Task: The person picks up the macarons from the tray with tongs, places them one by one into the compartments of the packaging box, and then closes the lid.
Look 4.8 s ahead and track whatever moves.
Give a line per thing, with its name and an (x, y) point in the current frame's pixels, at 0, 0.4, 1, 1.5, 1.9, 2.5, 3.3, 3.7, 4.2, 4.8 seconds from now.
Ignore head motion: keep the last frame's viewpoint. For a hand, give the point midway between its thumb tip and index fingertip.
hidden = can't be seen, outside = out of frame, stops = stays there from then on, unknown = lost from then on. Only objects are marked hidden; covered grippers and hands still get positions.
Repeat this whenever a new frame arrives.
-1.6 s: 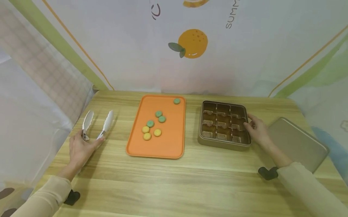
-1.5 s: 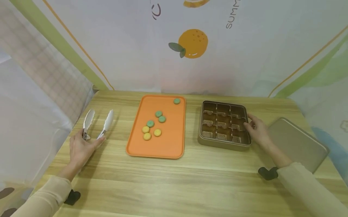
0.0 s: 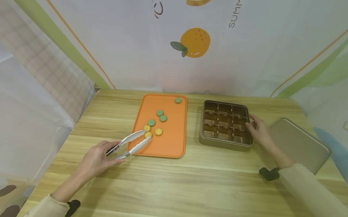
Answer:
white-tipped metal tongs: (119, 151) (119, 151) (122, 150) (122, 149) (118, 151) (106, 154) (108, 150) (110, 149) (106, 150) (102, 150)
yellow macaron: (148, 135) (148, 135) (149, 136) (138, 143) (138, 144) (139, 144) (139, 144) (132, 145) stops
left hand: (119, 152) (120, 152) (123, 151) (123, 150) (118, 153) (108, 156) (109, 152) (110, 150) (106, 151) (103, 152)

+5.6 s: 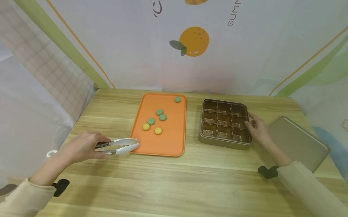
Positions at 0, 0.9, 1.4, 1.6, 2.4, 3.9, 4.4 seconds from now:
white-tipped metal tongs: (106, 148) (110, 147) (126, 137) (142, 132) (183, 129) (183, 131) (140, 137)
yellow macaron: (132, 144) hidden hidden hidden hidden hidden (206, 133)
left hand: (107, 151) (110, 149) (127, 139) (142, 134) (185, 131) (184, 133) (141, 138)

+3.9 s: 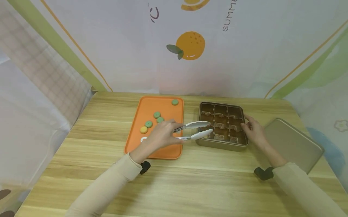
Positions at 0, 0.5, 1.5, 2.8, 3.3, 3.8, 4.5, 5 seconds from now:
white-tipped metal tongs: (181, 133) (137, 139) (116, 142) (118, 142) (126, 136) (156, 130) (190, 134) (198, 135)
yellow macaron: (144, 130) (144, 130) (144, 130) (143, 128) (155, 121) (186, 117) (219, 127) (225, 131)
left hand: (181, 135) (138, 141) (117, 142) (118, 142) (128, 136) (159, 130) (192, 136) (198, 137)

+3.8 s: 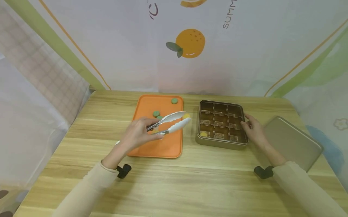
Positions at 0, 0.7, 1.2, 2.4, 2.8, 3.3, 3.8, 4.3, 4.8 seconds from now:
white-tipped metal tongs: (156, 129) (190, 133) (198, 134) (195, 133) (172, 136) (138, 141) (129, 144) stops
yellow macaron: (186, 116) (219, 126) (225, 130) hidden (218, 136) stops
left hand: (159, 130) (192, 135) (198, 136) (196, 135) (173, 138) (140, 142) (129, 145) stops

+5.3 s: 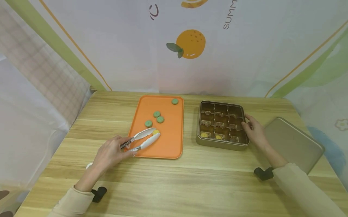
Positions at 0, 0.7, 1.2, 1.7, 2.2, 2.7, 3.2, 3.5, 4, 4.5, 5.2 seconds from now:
white-tipped metal tongs: (129, 145) (130, 144) (136, 141) (153, 134) (181, 131) (203, 135) (213, 136) (215, 136) (216, 136) (214, 136) (188, 133)
yellow macaron: (156, 132) (156, 130) (162, 126) (180, 120) (210, 121) (232, 129) (240, 133) (241, 134) hidden hidden (235, 139)
left hand: (130, 147) (131, 145) (137, 141) (154, 135) (182, 131) (204, 136) (213, 138) (215, 139) (216, 139) (214, 138) (190, 133)

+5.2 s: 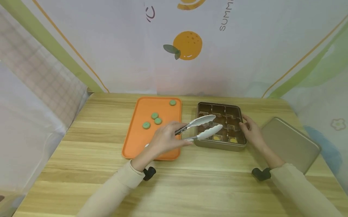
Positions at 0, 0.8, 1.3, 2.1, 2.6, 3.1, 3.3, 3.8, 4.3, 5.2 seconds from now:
white-tipped metal tongs: (186, 134) (129, 140) (122, 140) (122, 138) (122, 138) (122, 137) (125, 134) (143, 128) (167, 123) (184, 124)
green macaron: (146, 125) (146, 125) (146, 125) (146, 124) (146, 123) (146, 121) (148, 118) (167, 112) (190, 112) (206, 117)
left hand: (188, 134) (131, 140) (122, 140) (122, 138) (123, 138) (123, 136) (126, 134) (144, 127) (168, 125) (185, 125)

